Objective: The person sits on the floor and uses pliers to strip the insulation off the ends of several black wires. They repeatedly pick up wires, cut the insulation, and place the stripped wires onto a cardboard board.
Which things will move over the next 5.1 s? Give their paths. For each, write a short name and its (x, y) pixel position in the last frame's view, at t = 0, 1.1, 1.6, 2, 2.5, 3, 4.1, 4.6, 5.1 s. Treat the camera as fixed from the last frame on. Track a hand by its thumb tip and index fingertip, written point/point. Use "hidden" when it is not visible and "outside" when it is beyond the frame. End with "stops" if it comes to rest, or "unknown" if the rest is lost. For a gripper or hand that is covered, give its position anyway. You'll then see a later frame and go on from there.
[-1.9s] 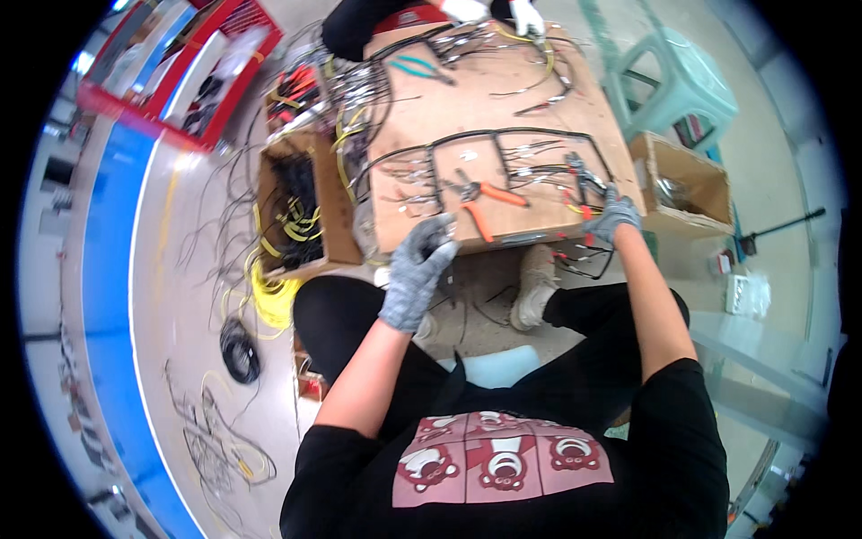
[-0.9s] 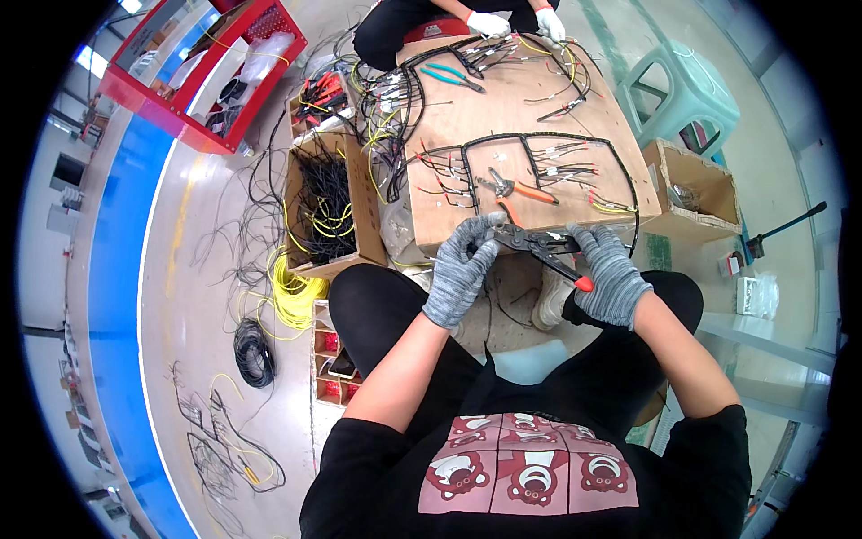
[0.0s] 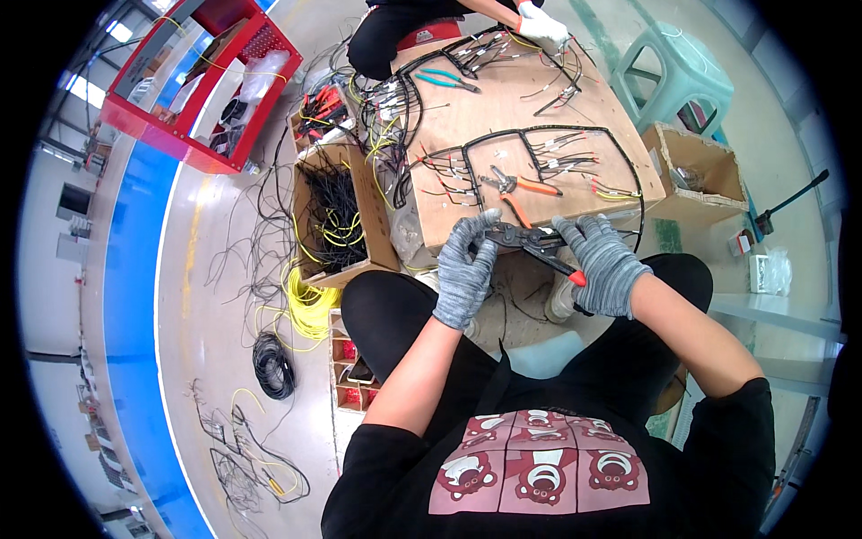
right hand: (581, 287)/(567, 218) (580, 266)/(575, 230) (578, 267)/(563, 237) (577, 259)/(564, 221) (590, 240)/(560, 203) (582, 249)/(564, 211) (573, 252)/(563, 211) (569, 251)/(561, 228) (569, 247)/(562, 219)

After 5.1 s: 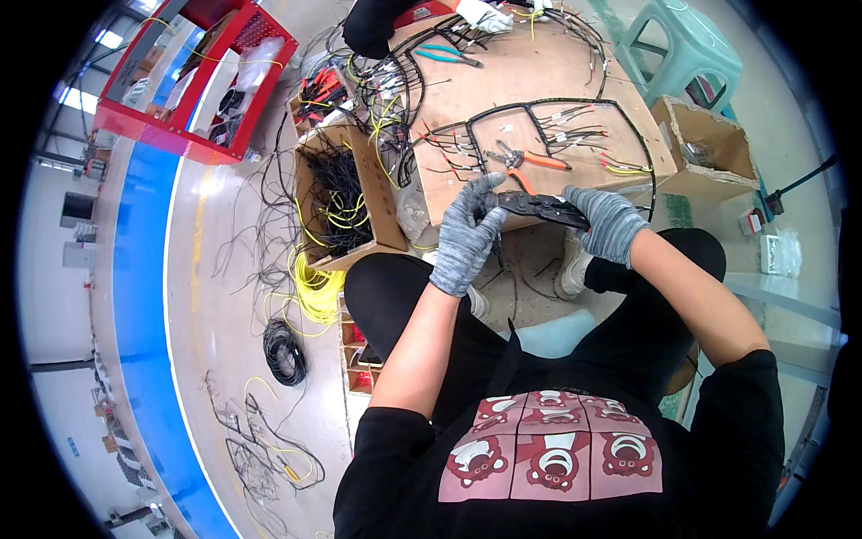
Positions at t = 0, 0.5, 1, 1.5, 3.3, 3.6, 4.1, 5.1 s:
black crimping pliers with red handles: (544, 209) (555, 219) (617, 210) (563, 158) (562, 207) stops
left hand: (502, 213)/(501, 179) (464, 254)/(467, 253) (473, 226)/(476, 224) (488, 221)/(491, 213) (502, 207)/(500, 197) (503, 207)/(499, 196) (503, 207)/(500, 199) (503, 209)/(496, 188)
right hand: (580, 223)/(572, 194) (586, 236)/(576, 212) (634, 235)/(634, 196) (559, 176)/(578, 146) (515, 180)/(505, 169) (514, 186)/(503, 171) (511, 185)/(510, 183) (530, 202)/(539, 171)

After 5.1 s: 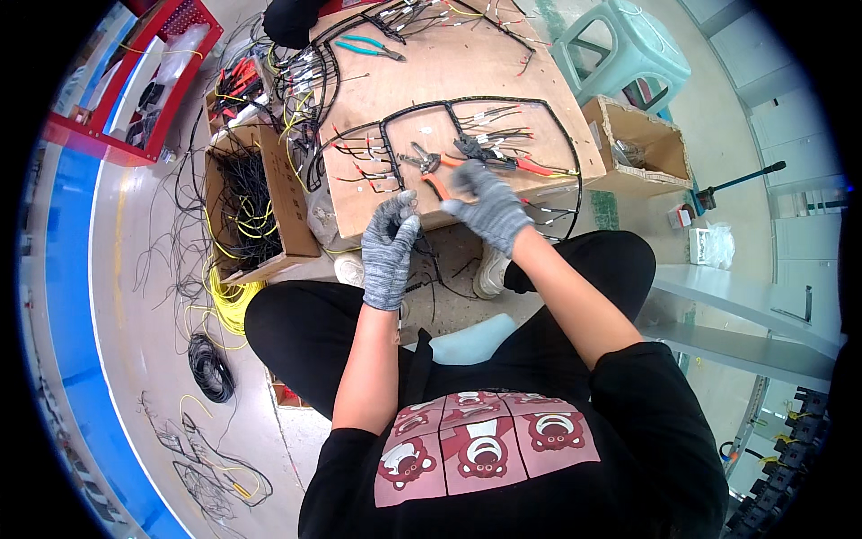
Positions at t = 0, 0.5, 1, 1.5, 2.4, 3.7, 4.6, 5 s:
black crimping pliers with red handles: (488, 158) (490, 164) (484, 188) (453, 220) (459, 220) (457, 199) stops
right hand: (445, 211)/(457, 177) (511, 201)/(522, 153) (525, 225)/(521, 189) (505, 248)/(496, 192) (506, 236)/(489, 207) (501, 207)/(481, 180) (495, 215)/(483, 181) (501, 216)/(487, 189)

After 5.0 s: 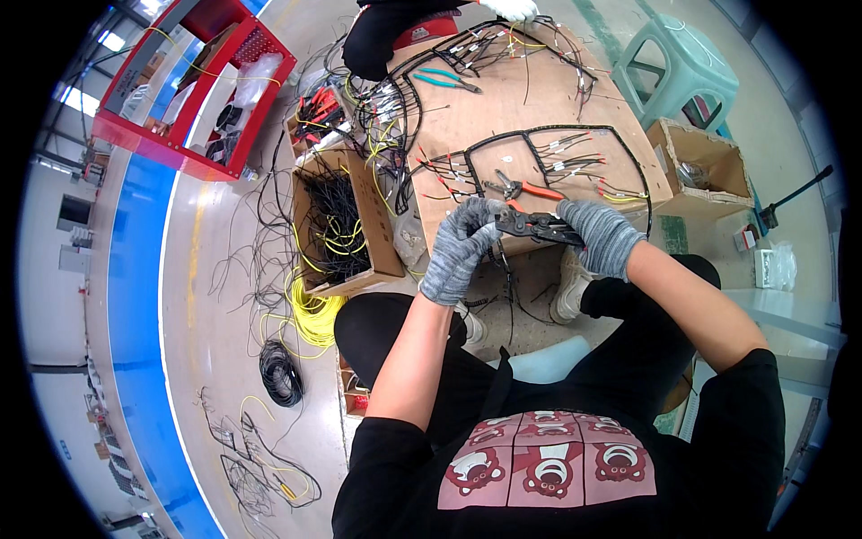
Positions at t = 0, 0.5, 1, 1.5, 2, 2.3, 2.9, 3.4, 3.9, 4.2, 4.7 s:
black crimping pliers with red handles: (539, 228) (538, 219) (536, 221) (551, 230) (562, 246) (580, 256) (551, 215) (541, 228) (535, 214) (540, 212) (565, 231)
left hand: (498, 229)/(496, 208) (497, 222)/(496, 202) (498, 223)/(495, 202) (508, 228)/(506, 201) (507, 221)/(506, 220) (518, 229)/(518, 229) (493, 213)/(499, 199) (495, 220)/(496, 217) (492, 218)/(494, 215) (496, 217)/(496, 214) (497, 229)/(495, 226)
right hand: (579, 238)/(565, 212) (569, 232)/(562, 190) (569, 230)/(564, 207) (581, 242)/(573, 217) (561, 257)/(567, 237) (585, 268)/(586, 224) (578, 232)/(567, 201) (570, 238)/(557, 219) (566, 233)/(553, 202) (566, 234)/(555, 215) (584, 244)/(568, 213)

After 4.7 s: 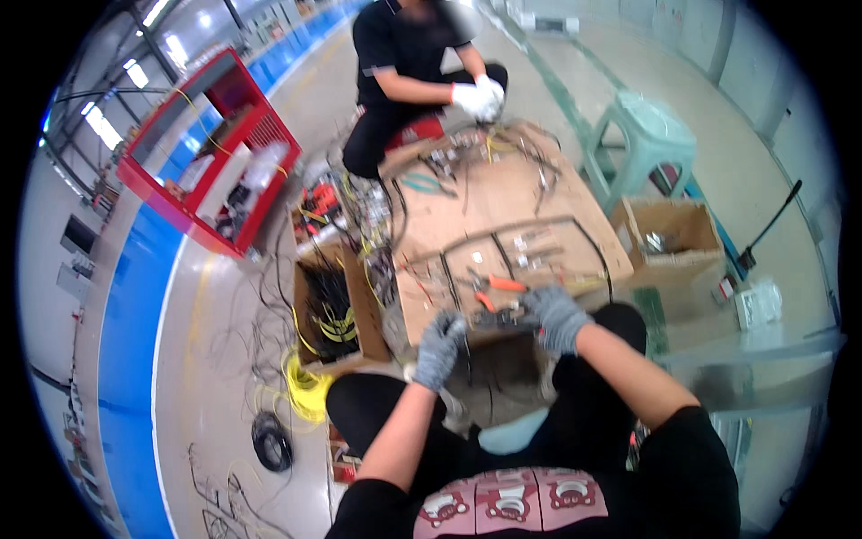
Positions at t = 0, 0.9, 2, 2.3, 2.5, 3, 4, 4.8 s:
black crimping pliers with red handles: (506, 319) (553, 260) (566, 256) stops
black wire harness with labeled ends: (496, 240) (484, 249) (489, 227) (486, 238) (492, 236) (487, 239) (479, 241) (478, 248)
left hand: (462, 321)/(461, 319) (423, 379)/(421, 376) (461, 325)/(459, 322) (455, 323)/(455, 319) (454, 330)/(453, 328) (456, 323)/(456, 321) (452, 316)/(452, 314) (467, 316)/(469, 310)
right hand: (540, 329)/(525, 303) (557, 252)/(570, 237) (508, 246)/(505, 237) (495, 245)/(495, 241) (491, 259)/(490, 258) (474, 276)/(479, 270) (477, 260)/(479, 254) (482, 300)/(476, 295)

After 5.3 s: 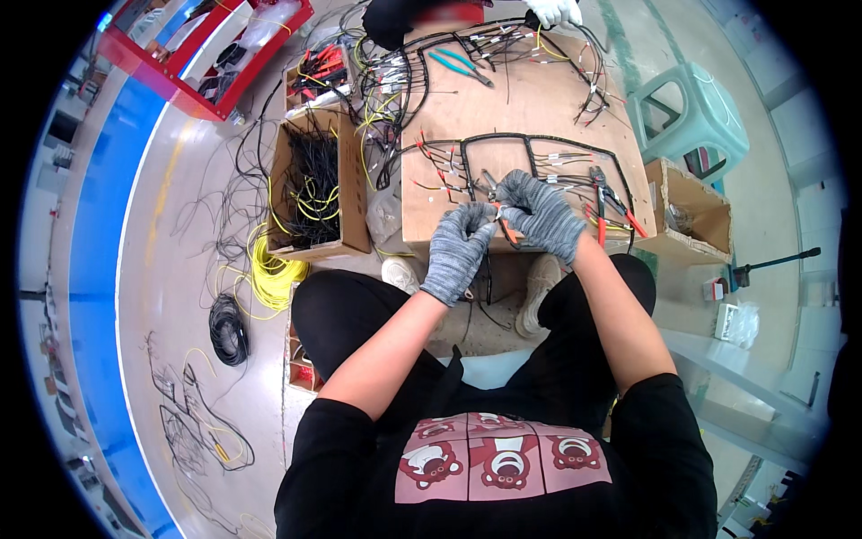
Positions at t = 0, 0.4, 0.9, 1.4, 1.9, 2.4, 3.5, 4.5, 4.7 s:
black crimping pliers with red handles: (606, 194) (606, 194) (606, 194) (604, 199) (632, 204) (544, 358) (523, 234) stops
left hand: (490, 226)/(487, 212) (490, 233)/(488, 207) (478, 227)/(476, 205) (478, 220)/(477, 196) (484, 218)/(481, 195) (478, 217)/(474, 195) (483, 232)/(488, 204) stops
right hand: (505, 209)/(503, 193) (492, 216)/(491, 189) (533, 212)/(541, 188) (590, 244)/(627, 206) (629, 243)/(639, 227) (540, 403)/(522, 379) (565, 273)/(566, 212) (566, 259)/(563, 229) (570, 262)/(561, 232)

